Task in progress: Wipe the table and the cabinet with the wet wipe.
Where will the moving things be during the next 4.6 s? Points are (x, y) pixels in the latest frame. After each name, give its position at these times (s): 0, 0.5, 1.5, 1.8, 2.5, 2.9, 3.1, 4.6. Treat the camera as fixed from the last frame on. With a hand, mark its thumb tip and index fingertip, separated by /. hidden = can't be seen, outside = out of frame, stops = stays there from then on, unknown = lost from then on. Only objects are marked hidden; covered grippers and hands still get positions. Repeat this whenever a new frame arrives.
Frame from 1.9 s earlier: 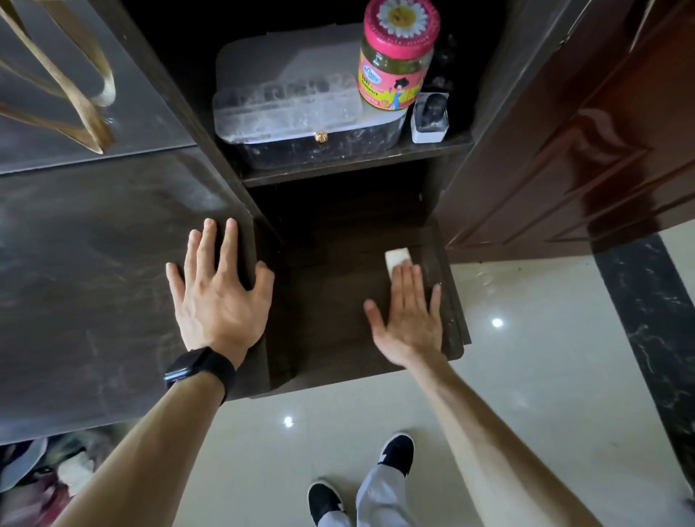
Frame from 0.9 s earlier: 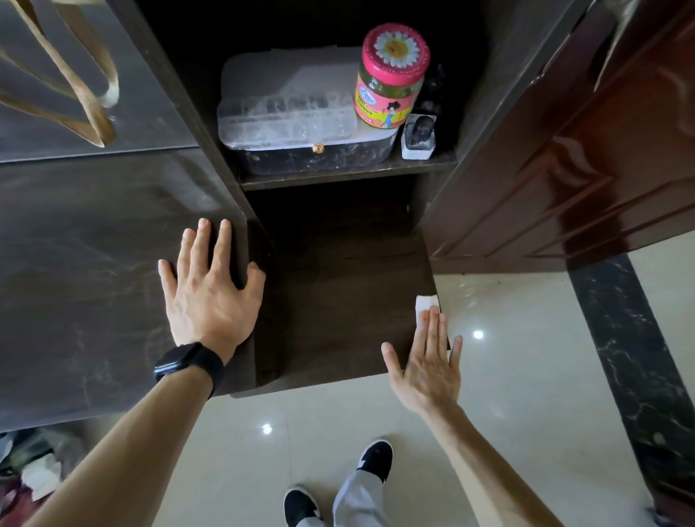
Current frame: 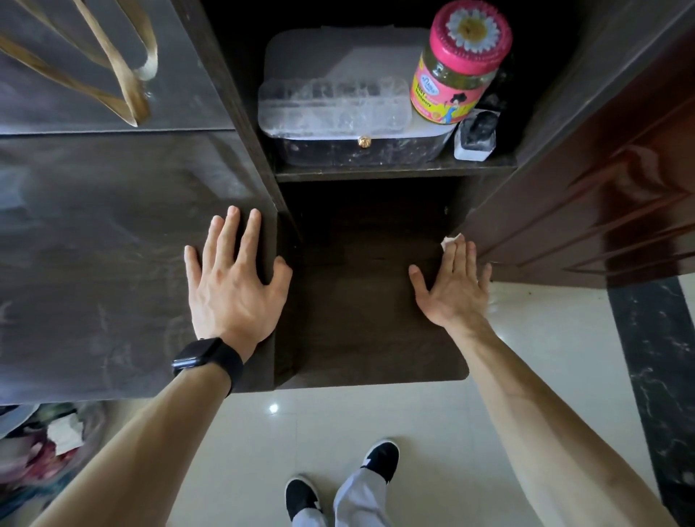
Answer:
white wet wipe: (451, 242) (453, 335) (450, 330) (447, 277) (441, 247) (414, 337) (340, 327) (454, 229)
right hand: (418, 266)/(457, 241) (418, 375)/(459, 343) (420, 367)/(460, 333) (416, 306)/(454, 282) (423, 275)/(450, 251) (389, 375)/(423, 341) (325, 367)/(345, 327) (466, 221)/(464, 215)

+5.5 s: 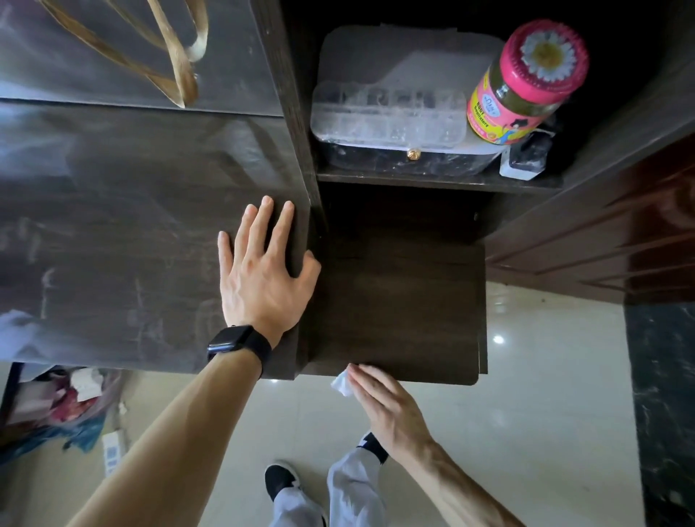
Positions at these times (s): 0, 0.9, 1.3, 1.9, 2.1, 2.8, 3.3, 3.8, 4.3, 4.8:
white wet wipe: (343, 382) (438, 211) (366, 343) (360, 348) (445, 288) (339, 363) (310, 369) (319, 403) outside outside
left hand: (306, 252)/(283, 204) (306, 251)/(284, 202) (306, 251)/(283, 203) (306, 252)/(283, 205) (306, 252)/(283, 204) (309, 272)/(298, 224) (255, 385)/(257, 322) (195, 443)/(220, 376) outside outside
right hand: (372, 388)/(350, 373) (402, 209)/(430, 189) (331, 380)/(325, 342) (340, 378)/(332, 346) (419, 308)/(422, 277) (316, 389)/(318, 351) (315, 395)/(314, 365) (323, 405)/(311, 409) outside outside

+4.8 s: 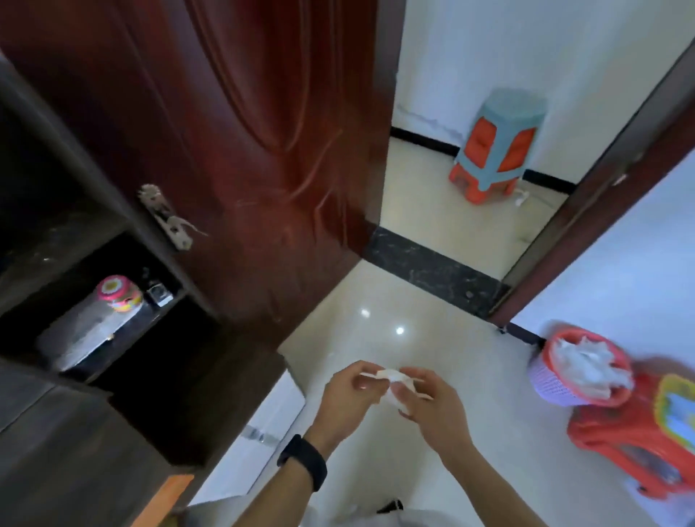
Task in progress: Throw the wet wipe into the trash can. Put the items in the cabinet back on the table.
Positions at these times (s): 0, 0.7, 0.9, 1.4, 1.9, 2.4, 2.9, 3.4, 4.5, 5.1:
white wet wipe: (395, 386) (626, 312) (691, 305) outside outside hidden hidden hidden hidden hidden
left hand: (387, 387)/(386, 380) (627, 300)/(624, 296) (665, 265)/(666, 267) outside outside outside (555, 250)/(526, 233) outside (107, 400)/(93, 381) (99, 341)/(61, 317)
right hand: (396, 386)/(401, 375) (631, 311)/(632, 311) outside outside outside outside (651, 219)/(626, 207) (463, 427)/(415, 413) (176, 358)/(164, 341) (128, 310)/(134, 274)

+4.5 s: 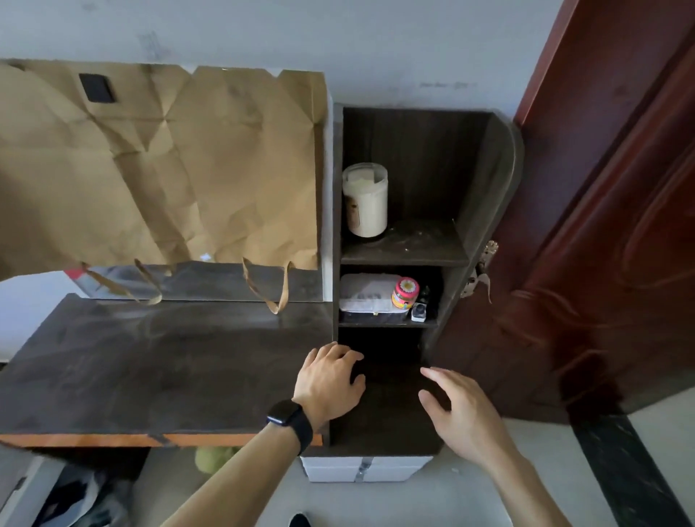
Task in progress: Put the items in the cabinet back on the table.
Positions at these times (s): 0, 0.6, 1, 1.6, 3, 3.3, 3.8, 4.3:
jar with pink daisy lid: (405, 293) (405, 293) (407, 292) (415, 412) (389, 413) stops
clear plastic compartment case: (365, 304) (365, 304) (380, 299) (380, 383) (383, 389) stops
left hand: (363, 371)/(363, 347) (371, 315)/(367, 281) (356, 307)/(361, 283) (371, 391)/(366, 374) (359, 356)/(348, 333) (339, 314)/(318, 273) (349, 307)/(327, 268) (360, 305)/(331, 308)
right hand: (423, 394)/(422, 370) (404, 314)/(424, 291) (395, 299)/(412, 279) (397, 420)/(415, 408) (411, 376)/(418, 364) (400, 299)/(412, 304) (399, 302)/(409, 310) (412, 299)/(420, 296)

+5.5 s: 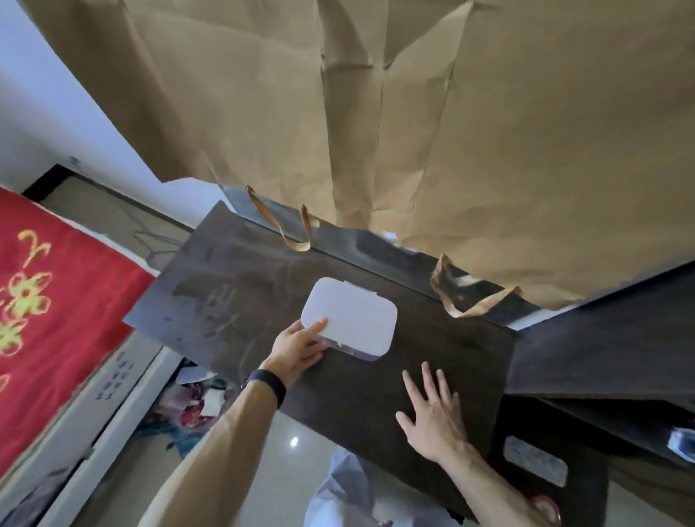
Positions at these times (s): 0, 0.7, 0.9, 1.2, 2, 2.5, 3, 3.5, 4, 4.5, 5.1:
white-lidded plastic box: (349, 317) (336, 296) stops
small square white bottle: (682, 442) (682, 442) (682, 442) (682, 442) (691, 445) outside outside (498, 459) (457, 344) (450, 336) (452, 334)
dark glass bottle: outside outside outside outside outside outside (677, 476) (427, 431) (420, 322) stops
left hand: (328, 320)/(324, 319) (309, 296)/(293, 291) (313, 314)/(295, 305) (432, 394)/(434, 366) (598, 475)/(612, 421) outside/(680, 388) (683, 509)/(668, 451) (439, 453)/(427, 413) (426, 337)/(420, 310) (419, 337)/(421, 308) (415, 337)/(420, 293)
right hand: (397, 408)/(408, 366) (399, 409)/(407, 366) (404, 404)/(409, 369) (467, 438)/(474, 404) (687, 446)/outside outside outside (491, 468)/(504, 468) (447, 342)/(461, 352) (433, 334)/(454, 343) (444, 354)/(461, 350)

